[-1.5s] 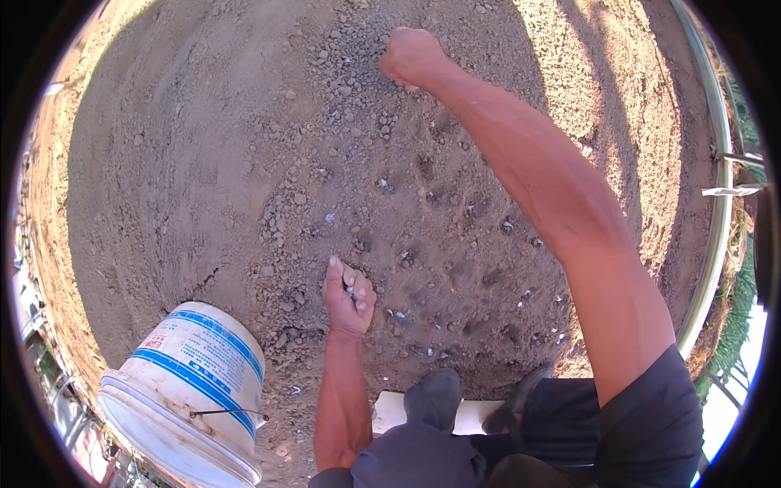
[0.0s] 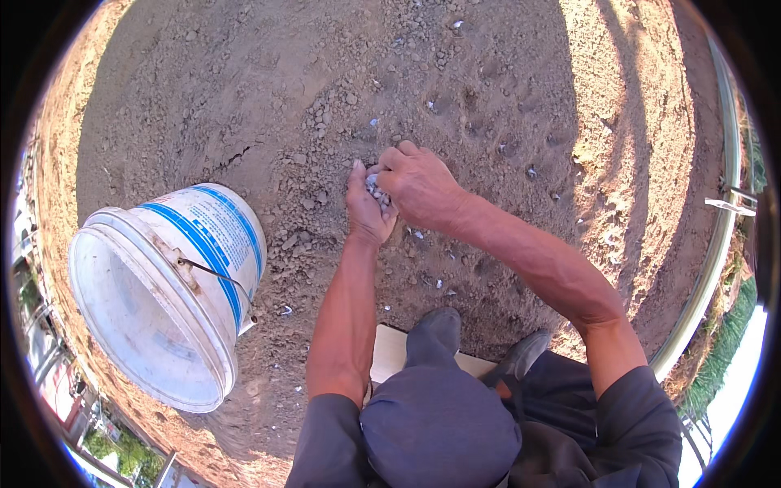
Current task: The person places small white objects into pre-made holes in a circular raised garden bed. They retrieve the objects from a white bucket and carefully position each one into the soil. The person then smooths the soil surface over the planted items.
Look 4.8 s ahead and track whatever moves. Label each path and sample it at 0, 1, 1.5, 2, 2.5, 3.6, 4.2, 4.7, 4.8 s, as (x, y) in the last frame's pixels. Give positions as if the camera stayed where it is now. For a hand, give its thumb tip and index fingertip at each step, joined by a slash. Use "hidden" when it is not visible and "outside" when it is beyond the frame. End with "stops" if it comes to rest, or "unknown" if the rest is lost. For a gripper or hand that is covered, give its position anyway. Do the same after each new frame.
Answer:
handful of garlic cloves: (377, 189) (379, 205) (373, 203) (375, 201) (423, 199) (466, 229) (460, 202) stops
white garlic clove: hidden hidden hidden hidden hidden hidden (568, 112) (545, 70) hidden
left hand: (355, 163)/(385, 170) (366, 165)/(383, 179) (360, 171)/(377, 184) (362, 163)/(377, 175) (395, 172)/(425, 167) (453, 201)/(467, 209) (461, 169)/(461, 189) stops
right hand: (396, 194)/(386, 183) (505, 50)/(507, 50) (493, 46)/(491, 44) (492, 123)/(493, 118) (496, 225)/(496, 216) (485, 260)/(488, 256) (551, 107)/(551, 116) (539, 70)/(538, 72) (541, 68)/(540, 74)

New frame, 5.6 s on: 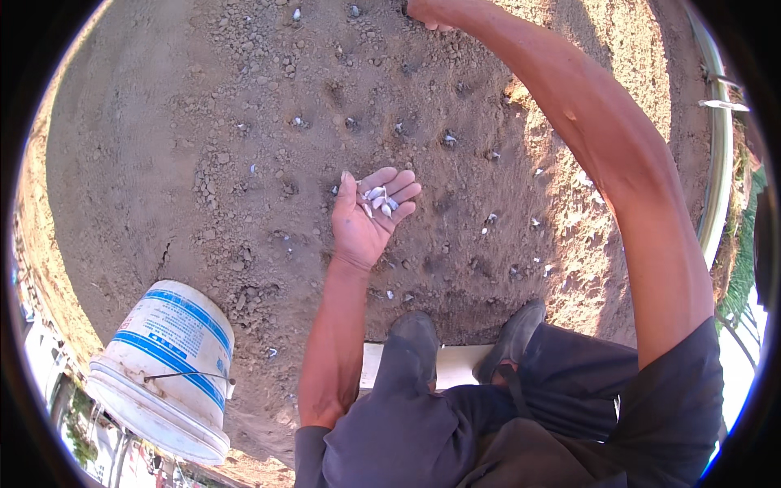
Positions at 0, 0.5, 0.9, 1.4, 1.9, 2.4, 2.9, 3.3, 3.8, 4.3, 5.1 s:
handful of garlic cloves: (378, 200) (385, 195) (369, 199) (384, 203) (383, 209) (380, 205) (376, 197) (374, 201) (371, 204) (367, 202) (360, 199)
white garlic clove: hidden hidden hidden hidden (459, 50) (464, 39) (470, 28) stops
white garlic clove: hidden hidden hidden hidden hidden hidden hidden (398, 203) (508, 47) hidden hidden
left hand: (341, 175)/(389, 170) (346, 169)/(399, 163) (341, 169)/(377, 161) (371, 173)/(384, 169) (378, 179)/(392, 173) (355, 175)/(393, 170) (330, 171)/(386, 162) stops
right hand: (411, 8)/(418, 7) (419, 13)/(418, 9) (380, 198)/(376, 188) (393, 187)/(394, 176) (464, 55)/(460, 56) (463, 27)/(465, 24) (397, 197)/(402, 189) (407, 204)/(412, 194) (513, 47)/(509, 45) (499, 37)/(499, 33) (388, 222)/(384, 211)

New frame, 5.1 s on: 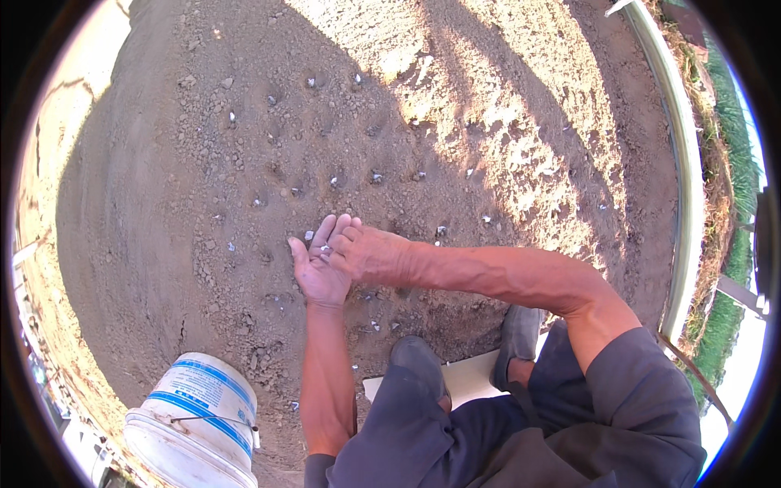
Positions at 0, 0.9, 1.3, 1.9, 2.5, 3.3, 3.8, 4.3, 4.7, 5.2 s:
handful of garlic cloves: hidden hidden hidden hidden hidden hidden hidden hidden (181, 428) (168, 439)
left hand: (289, 241)/(331, 217) (288, 244)/(330, 219) (288, 240)/(332, 214) (285, 243)/(325, 218) (287, 244)/(326, 223) (206, 425)/(240, 423) (200, 419)/(203, 409) (196, 415)/(195, 402) (159, 427)/(168, 422) (159, 432)/(152, 427)
right hand: (350, 264)/(343, 256) (459, 70)/(456, 68) (358, 191)/(362, 190) (416, 163)/(414, 164) (496, 73)/(493, 75) (555, 163)/(554, 164) (554, 276)/(549, 270) (518, 322)/(513, 320) (508, 316)/(505, 313) (501, 300)/(501, 294)

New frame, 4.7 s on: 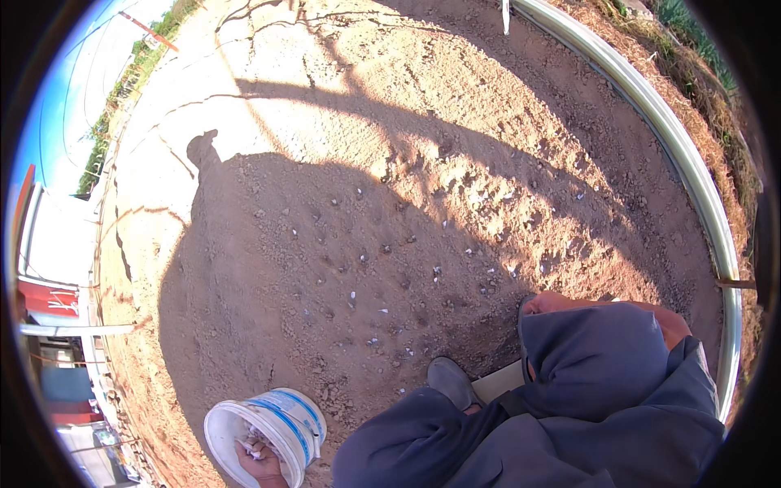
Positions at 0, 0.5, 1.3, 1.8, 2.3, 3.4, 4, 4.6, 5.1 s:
handful of garlic cloves: (254, 444) (239, 453) (438, 276) (483, 284) (454, 298) (448, 275) (469, 276) (489, 286) hidden
white garlic clove: hidden hidden (463, 242) (492, 251) (476, 241) hidden hidden hidden hidden
left hand: (235, 441)/(243, 436) (233, 449)/(227, 439) (450, 230)/(457, 267) (474, 250)/(492, 270) (436, 275)/(457, 284) (426, 269)/(440, 258) (447, 267)/(459, 256) (485, 263)/(489, 264) (494, 271)/(496, 272)
right hand: (535, 328)/(532, 327) (531, 319)/(530, 314) (474, 253)/(461, 247) (491, 253)/(487, 255) (482, 235)/(476, 241) (472, 143)/(471, 136) (483, 261)/(481, 258) (495, 262)/(495, 255) (502, 271)/(499, 266)

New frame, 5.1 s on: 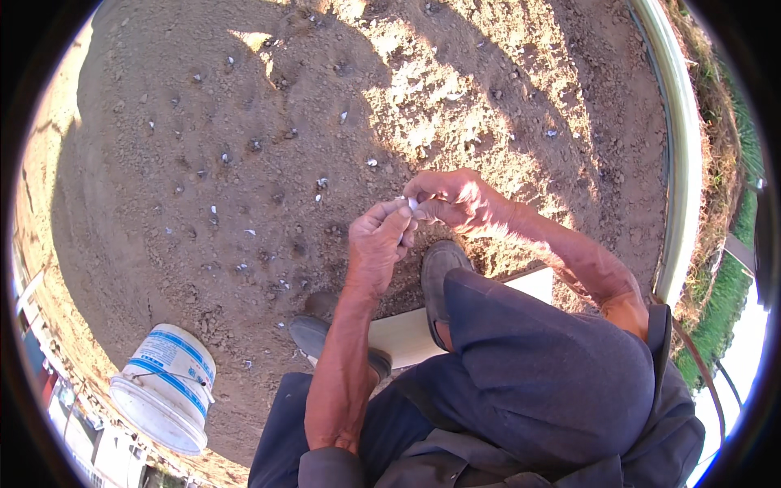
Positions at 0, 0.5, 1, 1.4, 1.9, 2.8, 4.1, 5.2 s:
right hand: (419, 210)/(416, 200) (426, 217)/(422, 205) (430, 228)/(420, 212) (428, 217)/(421, 204) (425, 218)/(418, 208) (423, 210)/(414, 199) (428, 207)/(421, 203) (430, 195)/(421, 195)

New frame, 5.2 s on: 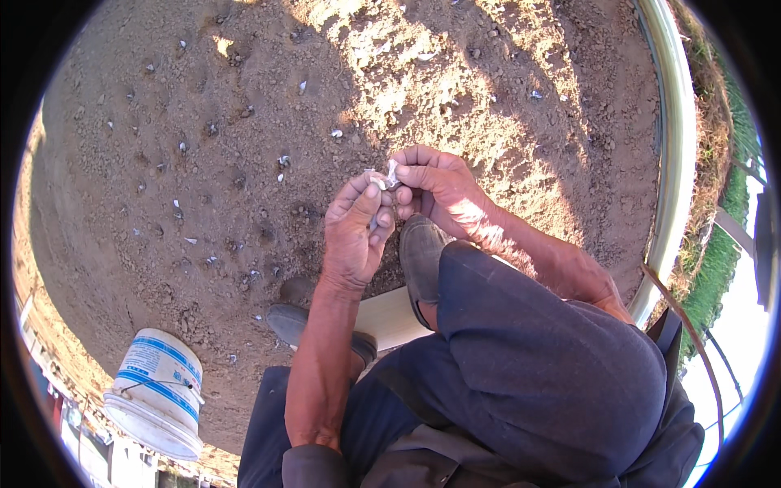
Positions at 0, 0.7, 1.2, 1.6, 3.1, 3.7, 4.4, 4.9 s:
handful of garlic cloves: (373, 224) (373, 227) (371, 234) (368, 225) (350, 223) (347, 217) hidden hidden
peeled garlic clove: (377, 183) (378, 187) (374, 188) (372, 181) (351, 187) (352, 180) (372, 177) (383, 191)
left hand: (370, 186)/(378, 179) (370, 189)/(382, 179) (367, 192)/(382, 182) (362, 186)/(375, 177) (345, 191)/(352, 189) (342, 185)/(349, 179) (366, 185)/(363, 177) (377, 193)/(372, 186)
right hand: (403, 165)/(393, 166) (405, 172)/(395, 168) (408, 168)/(401, 166) (406, 168)/(401, 159) outside outside (381, 188)/(374, 175) (390, 195)/(388, 184)

